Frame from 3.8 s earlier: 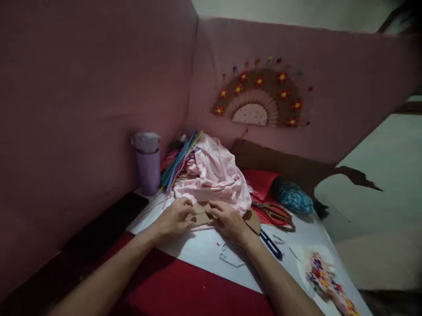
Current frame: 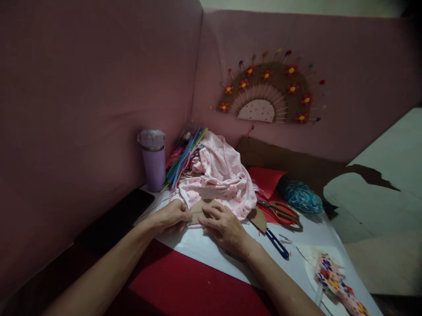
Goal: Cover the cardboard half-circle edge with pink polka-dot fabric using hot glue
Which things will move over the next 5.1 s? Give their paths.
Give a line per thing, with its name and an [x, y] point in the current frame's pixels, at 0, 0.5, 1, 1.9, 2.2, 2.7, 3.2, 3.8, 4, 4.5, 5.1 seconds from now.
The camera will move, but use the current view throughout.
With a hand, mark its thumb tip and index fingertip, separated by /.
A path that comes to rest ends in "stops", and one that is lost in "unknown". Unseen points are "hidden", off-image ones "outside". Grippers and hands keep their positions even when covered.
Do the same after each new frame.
cardboard half-circle: [203, 212] [203, 212] [204, 212] [203, 211] [203, 212] [204, 212] [205, 211] [217, 210] stops
left hand: [193, 217]/[188, 224] [190, 205]/[186, 209] [185, 211]/[188, 208] [185, 220]/[193, 216] [184, 221]/[195, 216] [186, 207]/[192, 209] [203, 220]/[202, 224] [207, 216]/[205, 221] [210, 217]/[208, 218] stops
right hand: [204, 231]/[199, 222] [204, 229]/[198, 221] [204, 223]/[199, 219] [204, 223]/[204, 217] [205, 222]/[205, 217] [208, 221]/[205, 217] [208, 219]/[204, 217] [237, 214]/[234, 217] [237, 220]/[234, 222] stops

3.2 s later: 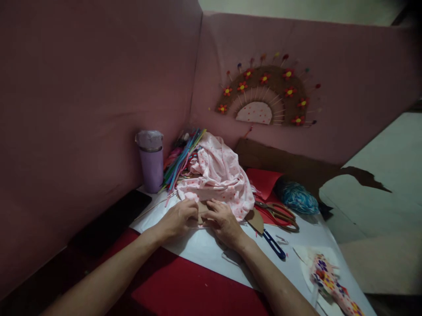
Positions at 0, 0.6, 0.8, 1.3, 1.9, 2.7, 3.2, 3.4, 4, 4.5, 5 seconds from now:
cardboard half-circle: [202, 212] [214, 212] [215, 210] [214, 210] [214, 212] [204, 213] stops
left hand: [200, 221]/[199, 226] [204, 217]/[202, 222] [208, 218]/[205, 219] [205, 219]/[208, 216] [205, 220]/[207, 216] [197, 202]/[199, 204] [192, 213]/[194, 209] [191, 215]/[193, 209] [191, 214]/[195, 209] [188, 213]/[194, 210] [188, 217]/[194, 210]
right hand: [205, 220]/[201, 218] [234, 215]/[231, 218] [234, 221]/[231, 223] [233, 222]/[229, 223] [234, 222]/[229, 222] [217, 232]/[212, 218] [216, 232]/[212, 218] [217, 232]/[213, 218] [217, 232]/[213, 218] stops

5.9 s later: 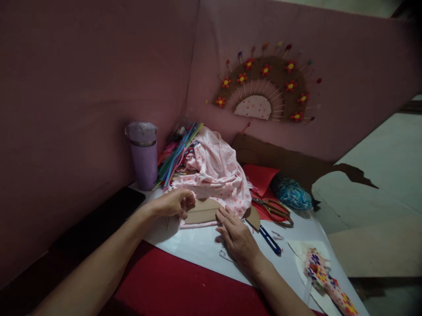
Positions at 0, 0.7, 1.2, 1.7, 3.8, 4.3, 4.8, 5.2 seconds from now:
cardboard half-circle: [202, 212] [203, 211] [202, 211] [202, 211] [211, 209] stops
left hand: [186, 217]/[192, 208] [187, 217]/[193, 207] [189, 201]/[194, 201] [195, 201]/[200, 200] unknown

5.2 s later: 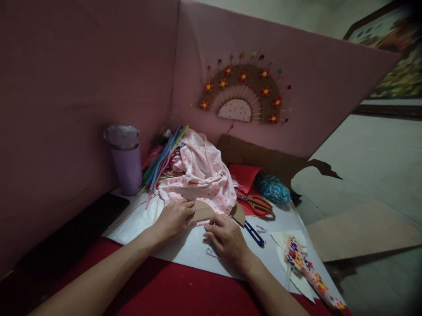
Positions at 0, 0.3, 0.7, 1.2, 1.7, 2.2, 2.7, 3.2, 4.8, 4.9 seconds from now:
blue thread snips: [254, 233] [254, 233] [254, 233] [254, 233] [254, 233] [254, 233] [254, 233] [254, 233] [252, 218] [262, 222]
right hand: [206, 232]/[205, 232] [206, 232]/[205, 232] [205, 231]/[204, 231] [207, 229]/[204, 228] [199, 234]/[195, 219] [199, 235]/[196, 220] [199, 235]/[196, 219] [200, 232]/[197, 222] [261, 226]/[254, 225] [267, 229]/[261, 230]

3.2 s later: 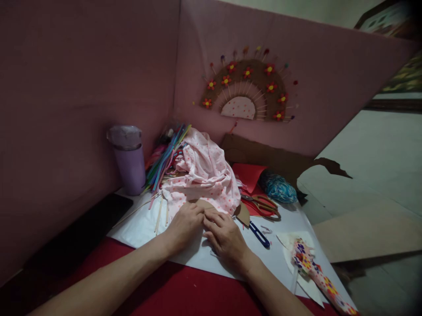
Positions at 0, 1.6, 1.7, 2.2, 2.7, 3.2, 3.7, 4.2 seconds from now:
blue thread snips: [258, 234] [255, 219] [266, 223] [244, 241] [240, 233] [238, 227] stops
right hand: [204, 233]/[200, 222] [266, 227]/[259, 225] [273, 230]/[266, 231] [236, 228]/[235, 243] [232, 220]/[232, 232] [231, 214]/[231, 229] stops

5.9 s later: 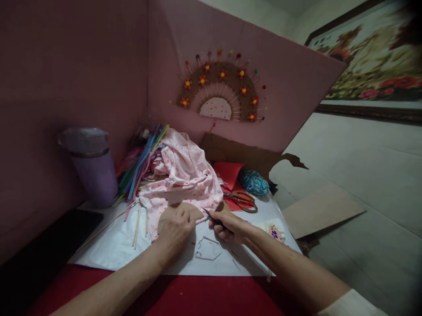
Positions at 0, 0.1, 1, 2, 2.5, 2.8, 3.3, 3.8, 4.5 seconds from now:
blue thread snips: [218, 222] [218, 222] [217, 221] [215, 217] [216, 220] [215, 218] [218, 221] [214, 216] [212, 214]

